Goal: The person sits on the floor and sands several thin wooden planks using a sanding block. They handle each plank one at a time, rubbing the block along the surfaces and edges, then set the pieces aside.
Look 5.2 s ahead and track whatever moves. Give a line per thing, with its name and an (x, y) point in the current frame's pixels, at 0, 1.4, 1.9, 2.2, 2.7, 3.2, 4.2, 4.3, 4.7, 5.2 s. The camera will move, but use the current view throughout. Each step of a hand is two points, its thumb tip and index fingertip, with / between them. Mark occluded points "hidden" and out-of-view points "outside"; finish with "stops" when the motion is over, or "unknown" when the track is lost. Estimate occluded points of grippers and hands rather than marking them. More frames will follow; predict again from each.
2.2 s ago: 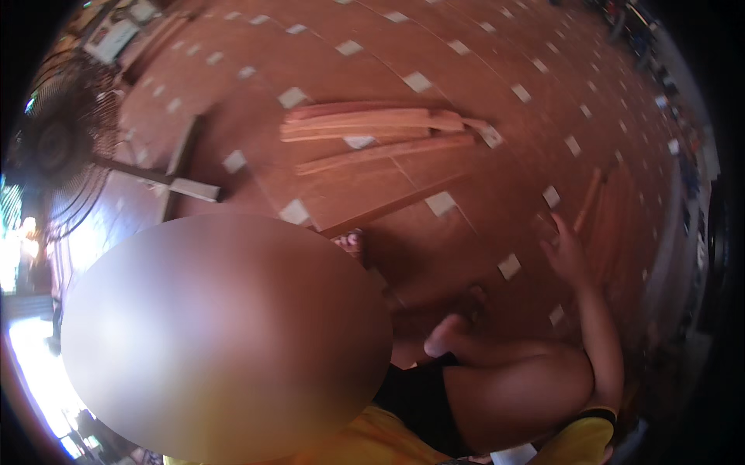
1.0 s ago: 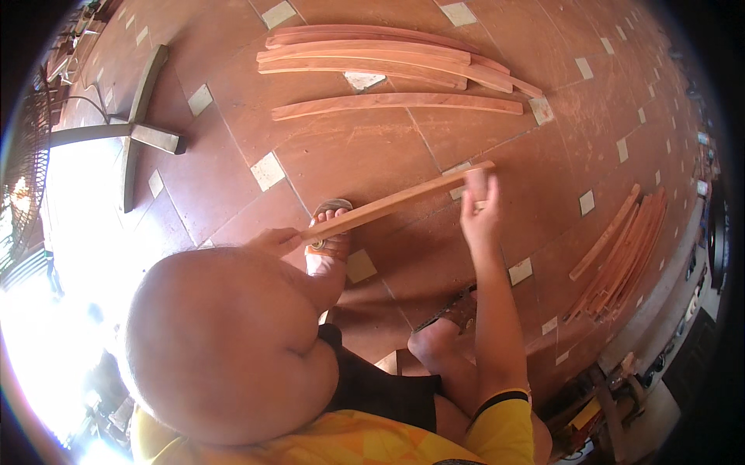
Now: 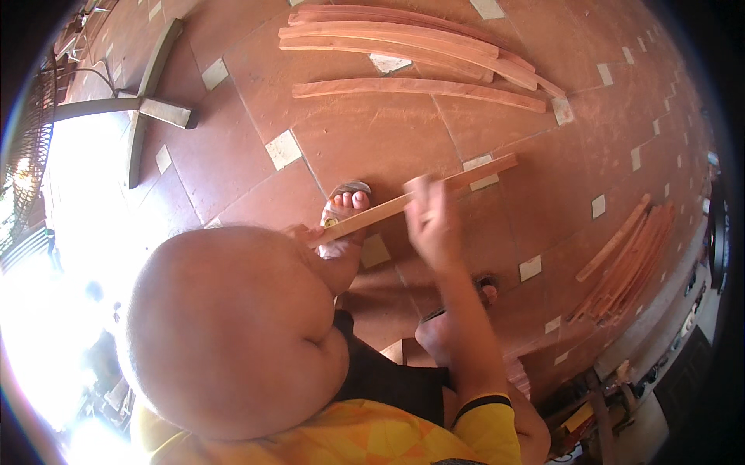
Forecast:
thin curved wooden plank: (407, 201) (387, 208) (383, 203) (380, 201) (394, 200) (392, 206) (397, 199) (395, 201) (386, 208) (390, 202)
small brown sanding block: (419, 193) (461, 189) (371, 227) (420, 192) (380, 223) (478, 181) (376, 225) (465, 185) (467, 181) (420, 192)
left hand: (307, 299)/(311, 279) (343, 321)/(366, 294) (321, 328)/(346, 299) (322, 323)/(353, 292) (332, 327)/(363, 294) (337, 321)/(371, 284) (351, 317)/(385, 272) (361, 315)/(399, 279) (331, 321)/(358, 284) (315, 319)/(336, 287)
right hand: (413, 201)/(434, 179) (451, 193)/(472, 183) (371, 242)/(382, 210) (412, 201)/(428, 175) (385, 235)/(397, 206) (469, 185)/(492, 176) (380, 239)/(390, 208) (452, 189)/(470, 176) (449, 188)/(471, 170) (414, 199)/(436, 176)

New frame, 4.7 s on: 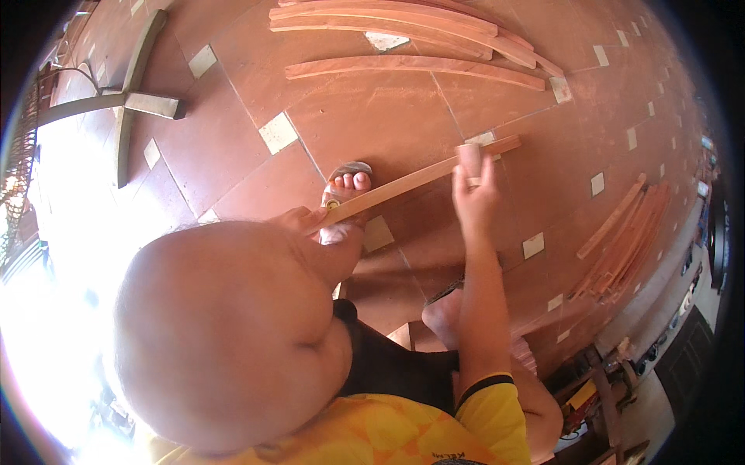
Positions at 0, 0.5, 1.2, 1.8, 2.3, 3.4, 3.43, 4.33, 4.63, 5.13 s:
thin curved wooden plank: (411, 181) (414, 177) (397, 183) (416, 183) (416, 185) (423, 189) (423, 190) (350, 146) (350, 146) (399, 134)
small brown sanding block: (470, 160) (424, 171) (443, 173) (389, 202) (434, 177) (406, 201) (424, 190) (517, 190) (539, 192) (611, 231)
left hand: (360, 306)/(387, 263) (342, 305)/(362, 269) (316, 295)/(324, 266) (316, 297)/(321, 265) (314, 297)/(322, 259) (342, 276)/(348, 242) (341, 275)/(347, 241) (267, 141)/(215, 150) (286, 133)/(278, 118) (300, 167)/(295, 153)
right hand: (452, 167)/(474, 149) (418, 179)/(440, 156) (433, 179)/(453, 169) (390, 211)/(401, 190) (428, 187)/(442, 166) (410, 209)/(426, 180) (428, 198)/(447, 173) (509, 202)/(527, 176) (533, 207)/(550, 179) (608, 254)/(622, 220)

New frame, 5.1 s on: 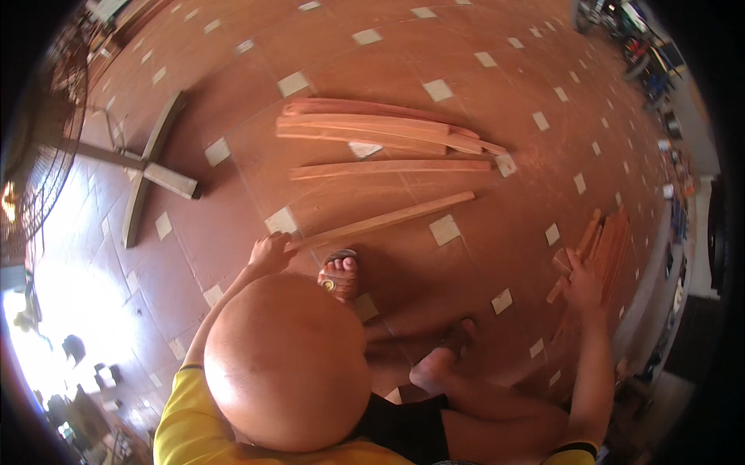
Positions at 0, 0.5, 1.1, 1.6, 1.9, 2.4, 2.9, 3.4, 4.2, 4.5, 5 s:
thin curved wooden plank: (375, 223) (420, 197) (427, 226) (504, 199) (546, 227) (511, 275) (494, 287) (472, 308) (471, 306) (461, 318) (456, 318)
small brown sanding block: (563, 262) (567, 253) (582, 283) (561, 303) (609, 281) (511, 305) (497, 306) (460, 318) (515, 298) (477, 313) (470, 319)
left hand: (295, 254)/(290, 243) (303, 247)/(284, 241) (319, 240)/(299, 230) (394, 143)/(382, 115) (472, 171)/(463, 143) (427, 305)/(409, 301) (433, 331)/(415, 335) (392, 359)/(385, 355) (410, 342)/(392, 334) (394, 354)/(383, 350) (382, 352)/(375, 346)
right hand: (566, 281)/(571, 249) (567, 273)/(575, 244) (578, 296)/(589, 270) (558, 310)/(560, 299) (612, 278)/(608, 268) (510, 302)/(507, 292) (491, 310)/(504, 298) (468, 325)/(481, 304) (510, 303)/(528, 291) (475, 323)/(488, 300) (471, 326)/(484, 305)

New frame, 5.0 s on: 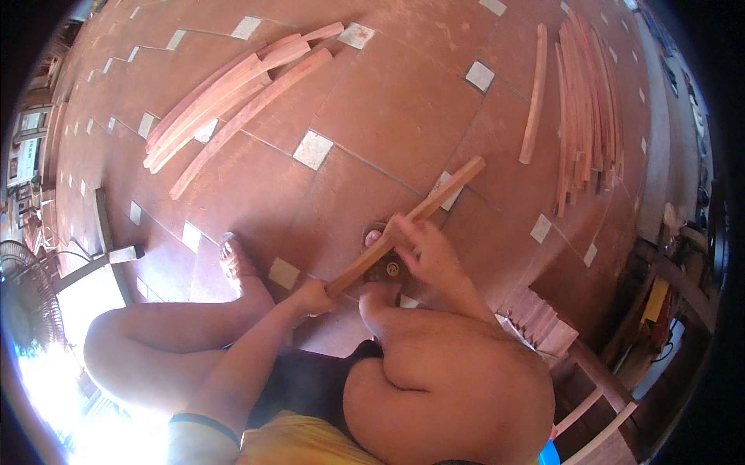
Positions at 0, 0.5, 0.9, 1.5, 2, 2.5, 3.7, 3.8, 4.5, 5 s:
small brown sanding block: (398, 236) (424, 222) (395, 244) (428, 208) (394, 239) (448, 192) (445, 195) (463, 184) (394, 240) (463, 186)
left hand: (334, 306)/(328, 302) (331, 301)/(325, 296) (332, 316)/(328, 315) (354, 300)/(339, 292) (348, 297)/(331, 295) (339, 297)/(326, 294) (338, 303)/(326, 302) stops
right hand: (407, 243)/(408, 210) (425, 239)/(432, 208) (398, 252)/(407, 218) (419, 222)/(436, 192) (393, 255)/(397, 222) (436, 207)/(451, 180) (432, 213)/(440, 188) (445, 202)/(459, 178) (408, 241)/(406, 215) (438, 210)/(450, 181)

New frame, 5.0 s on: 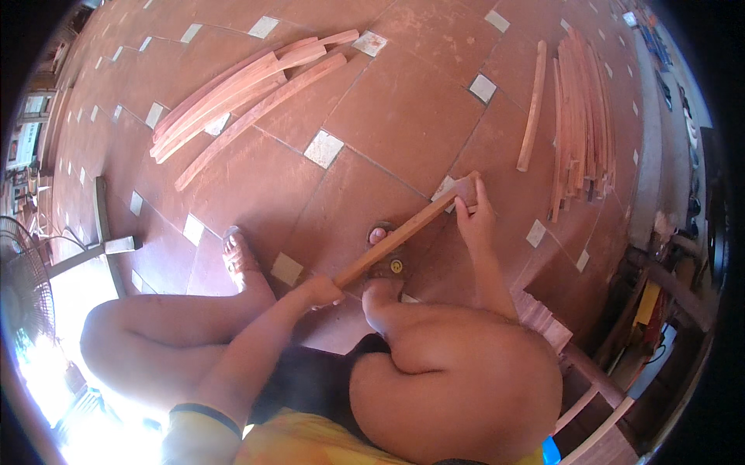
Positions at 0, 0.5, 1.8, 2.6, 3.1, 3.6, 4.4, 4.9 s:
thin curved wooden plank: (395, 238) (396, 240) (394, 241) (390, 241) (389, 243) (397, 228) (385, 207) (389, 237)
small brown sanding block: (466, 191) (437, 215) (457, 198) (458, 199) (395, 246) (466, 207) (466, 218) (451, 212)
left hand: (335, 301)/(328, 302) (335, 301)/(329, 301) (335, 302)/(329, 302) (336, 303)/(329, 304) (333, 304)/(327, 303) (339, 279)/(332, 278) (334, 263)/(326, 263) (355, 291)/(344, 292)
right hand: (441, 212)/(454, 185) (429, 223)/(436, 198) (446, 216)/(452, 191) (444, 218)/(452, 194) (413, 237)/(416, 213) (445, 218)/(465, 192) (452, 226)/(477, 200) (443, 224)/(464, 199)

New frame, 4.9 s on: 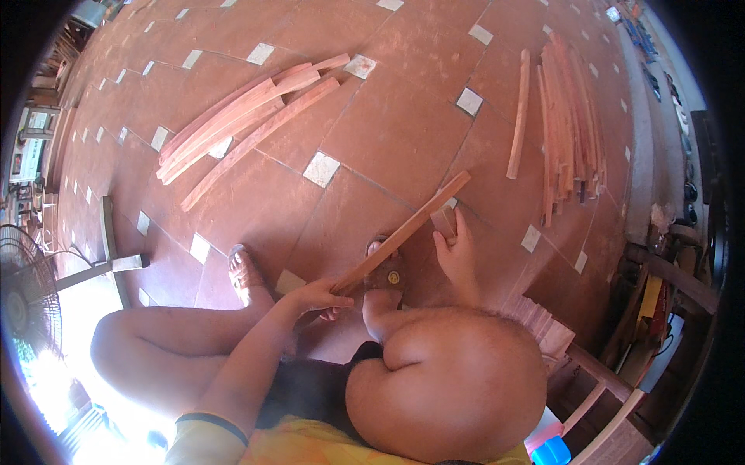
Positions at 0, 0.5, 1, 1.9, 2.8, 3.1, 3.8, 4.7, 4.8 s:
thin curved wooden plank: (385, 250) (386, 254) (387, 254) (388, 259) (392, 261) (390, 261) (393, 260) (388, 264) (385, 265)
small brown sanding block: (443, 222) (415, 227) (430, 208) (418, 232) (465, 202) (474, 195) (482, 196) (438, 235) (452, 218)
left hand: (356, 302)/(345, 305) (341, 303)/(330, 301) (342, 304)/(330, 299) (345, 307)/(335, 303) (344, 305)/(333, 302) (337, 304)/(330, 302) stops
right hand: (436, 234)/(455, 209) (416, 244)/(420, 214) (423, 232)/(429, 209) (432, 238)/(435, 213) (459, 214)/(471, 191) (464, 211)/(478, 188) (463, 215)/(478, 195) stops

